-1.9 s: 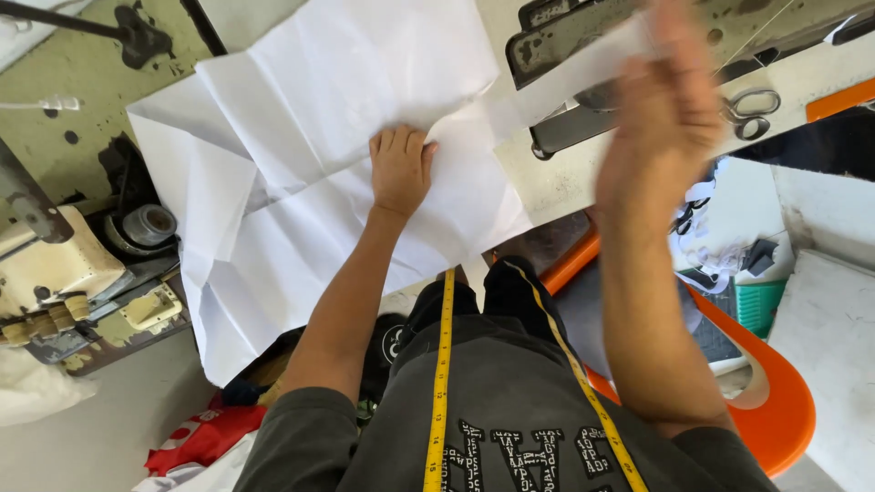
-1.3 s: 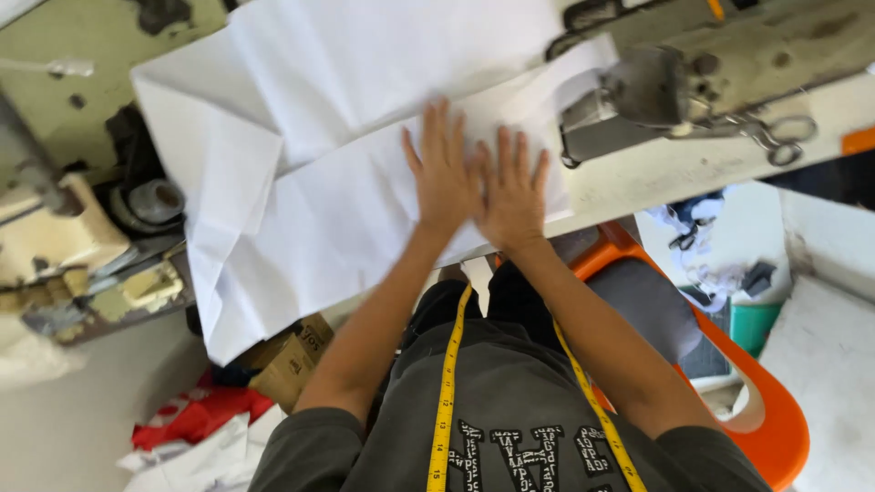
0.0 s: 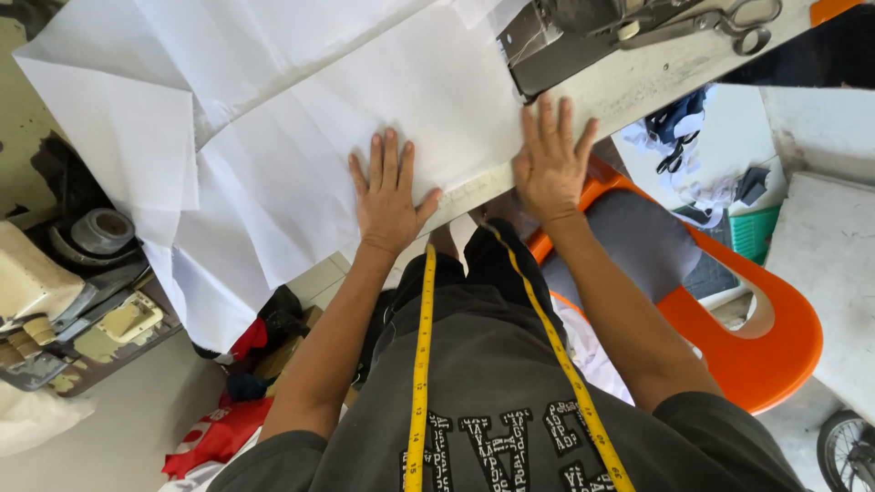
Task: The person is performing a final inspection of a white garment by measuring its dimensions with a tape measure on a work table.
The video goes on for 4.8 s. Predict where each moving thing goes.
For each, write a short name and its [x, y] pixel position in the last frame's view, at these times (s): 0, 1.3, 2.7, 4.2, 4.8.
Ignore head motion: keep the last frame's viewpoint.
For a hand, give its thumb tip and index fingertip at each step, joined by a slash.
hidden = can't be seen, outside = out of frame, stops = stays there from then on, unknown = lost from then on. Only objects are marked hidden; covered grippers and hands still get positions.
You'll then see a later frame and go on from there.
white fabric piece: [273, 102] [315, 185] stops
left hand: [441, 188]/[410, 142] [383, 216]/[376, 169] [385, 220]/[375, 175] [372, 279]/[377, 268] [371, 257]/[407, 225]
right hand: [525, 145]/[525, 103] [458, 178]/[457, 133] [471, 175]/[469, 133] [518, 212]/[510, 176] [586, 251]/[581, 222]

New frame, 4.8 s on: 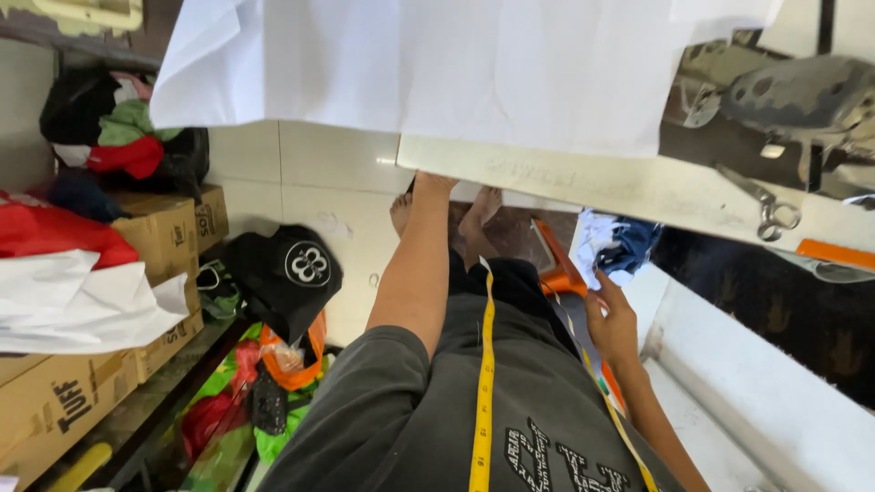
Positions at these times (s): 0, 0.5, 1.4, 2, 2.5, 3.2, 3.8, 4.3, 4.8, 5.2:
yellow tape measure: [484, 390] [484, 390] [484, 390] [484, 390] [484, 390] [484, 390] [603, 370] [522, 240] outside outside
small wooden drawer: hidden [427, 214] [431, 216] [426, 212] [427, 210] [465, 203] hidden hidden hidden hidden
cream cardboard pattern strips: hidden [413, 204] [452, 218] [424, 195] [439, 194] [649, 280] [798, 196] stops
left hand: [415, 168]/[451, 172] [381, 229]/[409, 234] [400, 219]/[404, 231] [386, 233]/[391, 242] [387, 236]/[394, 247] [444, 203]/[446, 206] [666, 303]/[665, 298] outside outside [863, 108]/[859, 116]
right hand: [592, 294]/[600, 270] [449, 257]/[445, 239] [459, 259]/[466, 261] [415, 222]/[431, 220] [422, 222]/[433, 220] [629, 310]/[625, 303] outside unknown

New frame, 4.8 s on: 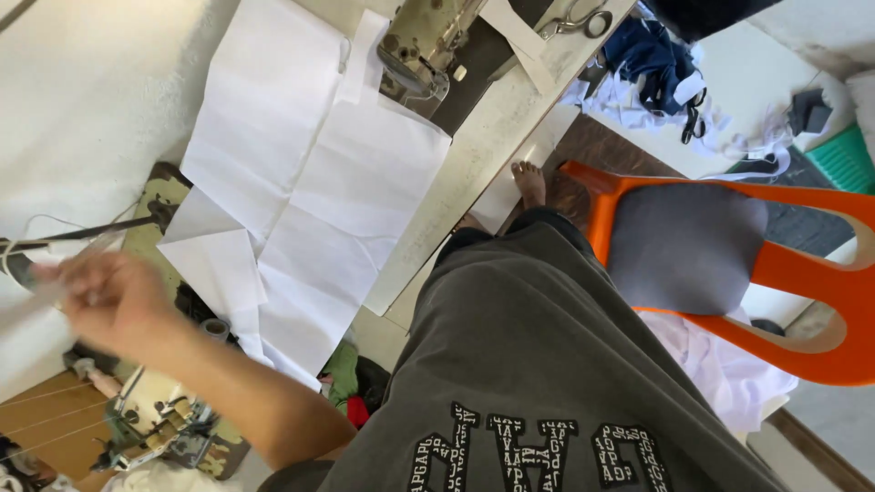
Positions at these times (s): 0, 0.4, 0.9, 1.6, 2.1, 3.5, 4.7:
yellow tape measure: [55, 287] [403, 215] [377, 249] [383, 256] [465, 256] [465, 241] [445, 249]
left hand: [52, 284]/[43, 278] [303, 219]/[316, 209] [357, 246]/[347, 202] [254, 248]/[249, 240] [456, 246]/[464, 238] [471, 261]/[483, 259] [449, 254]/[447, 268]

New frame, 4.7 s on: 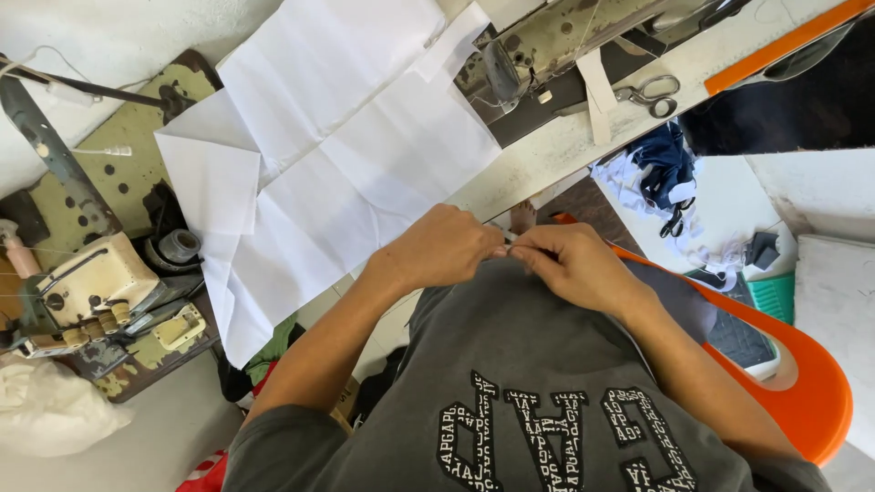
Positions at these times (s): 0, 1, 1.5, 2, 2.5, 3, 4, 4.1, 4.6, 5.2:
yellow tape measure: [506, 238] [515, 234] [524, 190] [518, 191] [520, 202] [521, 211] [518, 220] [517, 220] [509, 226] [490, 234]
left hand: [496, 245]/[485, 258] [512, 239]/[525, 226] [509, 185]/[513, 184] [496, 188]/[509, 192] [491, 203]/[504, 213] [488, 209]/[500, 227] [489, 217]/[500, 227] [488, 217]/[499, 228] [477, 217]/[486, 230] [459, 225]/[464, 238]
right hand: [517, 251]/[511, 259] [527, 241]/[527, 248] [529, 199]/[528, 201] [540, 199]/[533, 210] [550, 198]/[544, 210] [549, 201]/[544, 212] [544, 211]/[539, 222] [543, 212]/[539, 223] [540, 217]/[535, 230] [525, 230]/[520, 239]

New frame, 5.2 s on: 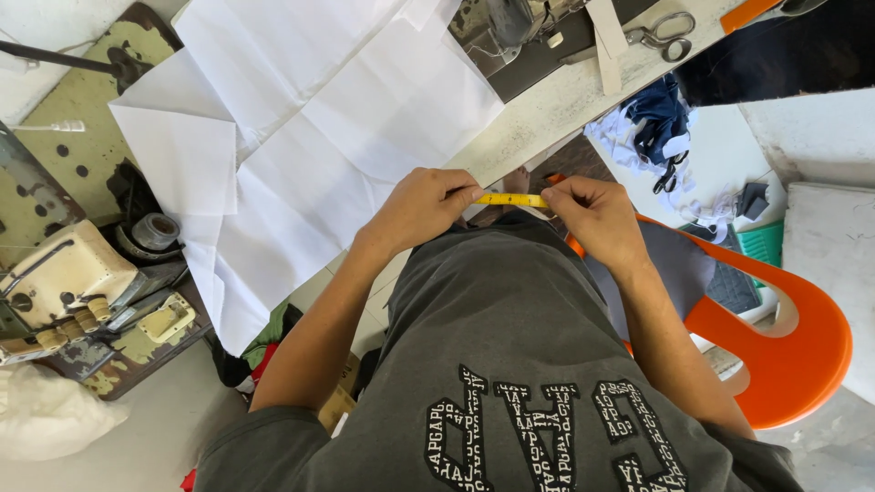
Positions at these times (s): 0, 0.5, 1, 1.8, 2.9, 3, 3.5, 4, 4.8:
white fabric piece: [298, 116] [298, 116] [298, 116] [298, 112] [312, 134] [311, 135] [317, 130] [322, 127] [313, 124]
yellow tape measure: [510, 200] [497, 211] [445, 157] [463, 148] [500, 117] [504, 118] [514, 124] stops
left hand: [477, 192]/[481, 206] [463, 206]/[468, 217] [394, 113]/[387, 113] [443, 103]/[427, 76] [378, 83]/[370, 83] [381, 79]/[365, 69] [390, 70]/[366, 68] [462, 107]/[437, 78] [460, 126]/[453, 101]
right hand: [547, 194]/[541, 203] [534, 205]/[528, 214] [501, 191]/[496, 198] [489, 176]/[483, 182] [491, 129]/[508, 140] [496, 131]/[509, 142] [505, 136]/[515, 146] [511, 138]/[520, 146] [492, 158]/[482, 145]

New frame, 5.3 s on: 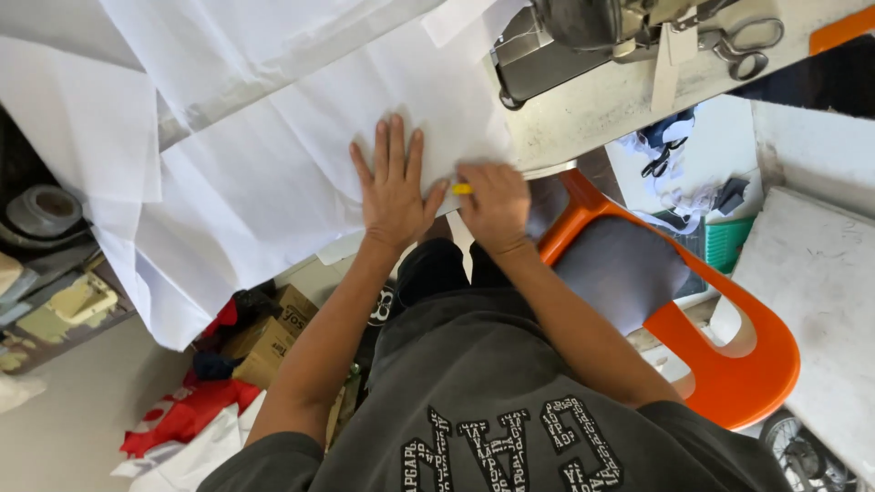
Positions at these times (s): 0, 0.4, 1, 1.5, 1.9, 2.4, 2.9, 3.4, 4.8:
white fabric piece: [260, 102] [250, 95] [267, 91] [283, 73] [253, 117] [236, 127] [228, 109] [222, 97] [237, 91]
yellow tape measure: [472, 187] [581, 159] [529, 156] [531, 154] [431, 113] [414, 108] [452, 113] [455, 112] [530, 183]
left hand: [447, 177]/[419, 129] [448, 176]/[422, 126] [401, 35]/[397, 38] [446, 32]/[431, 36] [403, 84]/[384, 57] [393, 85]/[373, 74] [384, 53]/[371, 54] [366, 23]/[361, 30] [330, 91]/[293, 55]
right hand: [467, 182]/[463, 170] [554, 179]/[562, 156] [482, 187]/[498, 156] [483, 194]/[500, 158] [431, 139]/[417, 116] [421, 180]/[416, 144] [456, 190]/[454, 154] [442, 202]/[439, 162] [508, 177]/[520, 137]

